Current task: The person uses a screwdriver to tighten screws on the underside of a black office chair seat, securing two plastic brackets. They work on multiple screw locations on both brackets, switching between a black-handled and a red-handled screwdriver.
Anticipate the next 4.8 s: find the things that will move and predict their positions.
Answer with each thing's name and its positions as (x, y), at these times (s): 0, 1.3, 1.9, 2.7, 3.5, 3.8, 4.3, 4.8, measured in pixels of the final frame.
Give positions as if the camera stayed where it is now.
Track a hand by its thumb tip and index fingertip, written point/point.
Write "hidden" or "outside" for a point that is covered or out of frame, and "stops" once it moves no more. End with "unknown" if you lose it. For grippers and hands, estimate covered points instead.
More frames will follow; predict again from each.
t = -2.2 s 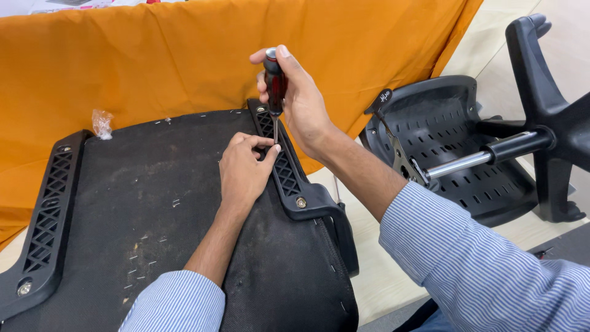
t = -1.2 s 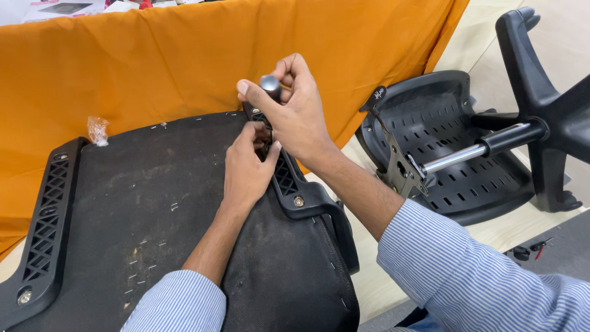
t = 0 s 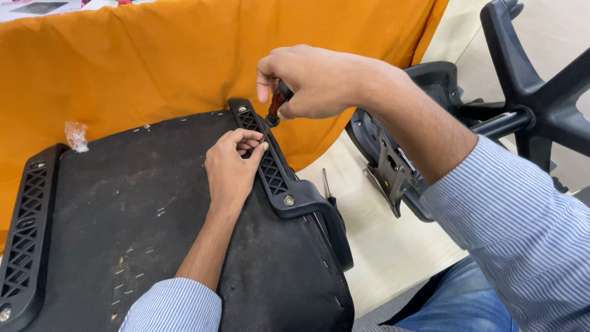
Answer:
red and black screwdriver: (277, 103) (270, 86) (259, 91) (249, 102) (278, 100) (273, 93) (260, 86) (262, 93)
left hand: (265, 146)/(260, 139) (267, 147)/(255, 137) (266, 148)/(260, 139) (270, 127)/(228, 97) (266, 146)/(259, 138) stops
right hand: (284, 112)/(270, 93) (270, 33)/(264, 42) (253, 40)/(250, 46) (239, 69)/(241, 71) (281, 96)/(286, 68) (275, 94)/(276, 63) (243, 91)/(254, 64) (256, 56)/(252, 55)

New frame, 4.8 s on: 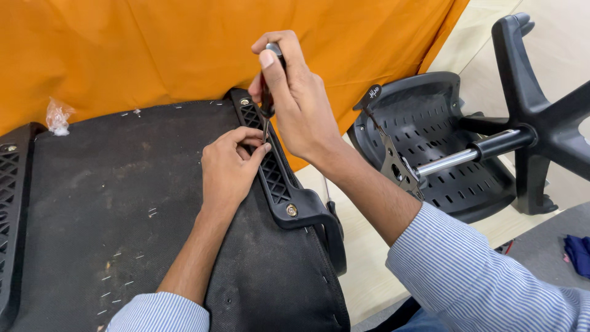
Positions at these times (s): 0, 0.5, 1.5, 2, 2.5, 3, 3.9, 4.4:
red and black screwdriver: (267, 95) (277, 82) (288, 116) (298, 134) (268, 131) (258, 132) (256, 106) (282, 114)
left hand: (265, 149)/(260, 137) (284, 83)/(283, 53) (317, 110)/(308, 98) (322, 135)/(316, 111) (291, 124)/(277, 113) (283, 123)/(264, 114) (274, 90)/(265, 92) (284, 122)/(278, 98)
right hand: (265, 54)/(259, 51) (255, 136)/(260, 114) (266, 143)/(271, 138) (264, 159)/(270, 151) (263, 145)/(270, 143) (263, 147)/(273, 146) (272, 137)/(274, 125) (281, 126)/(274, 105)

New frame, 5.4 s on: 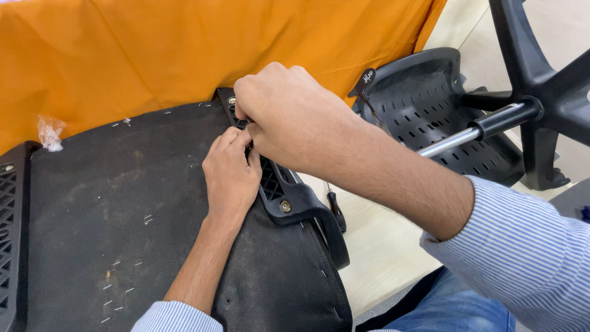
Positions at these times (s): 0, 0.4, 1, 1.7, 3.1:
red and black screwdriver: hidden hidden (260, 114) (240, 125) (242, 142)
left hand: (253, 149)/(254, 142) (253, 153)/(256, 145) (258, 147)/(253, 141) (255, 146)/(246, 141) (258, 142)/(246, 151)
right hand: (258, 125)/(264, 124) (240, 115)/(262, 114) (275, 110)/(260, 130) (243, 131)/(245, 132) (255, 139)/(249, 147)

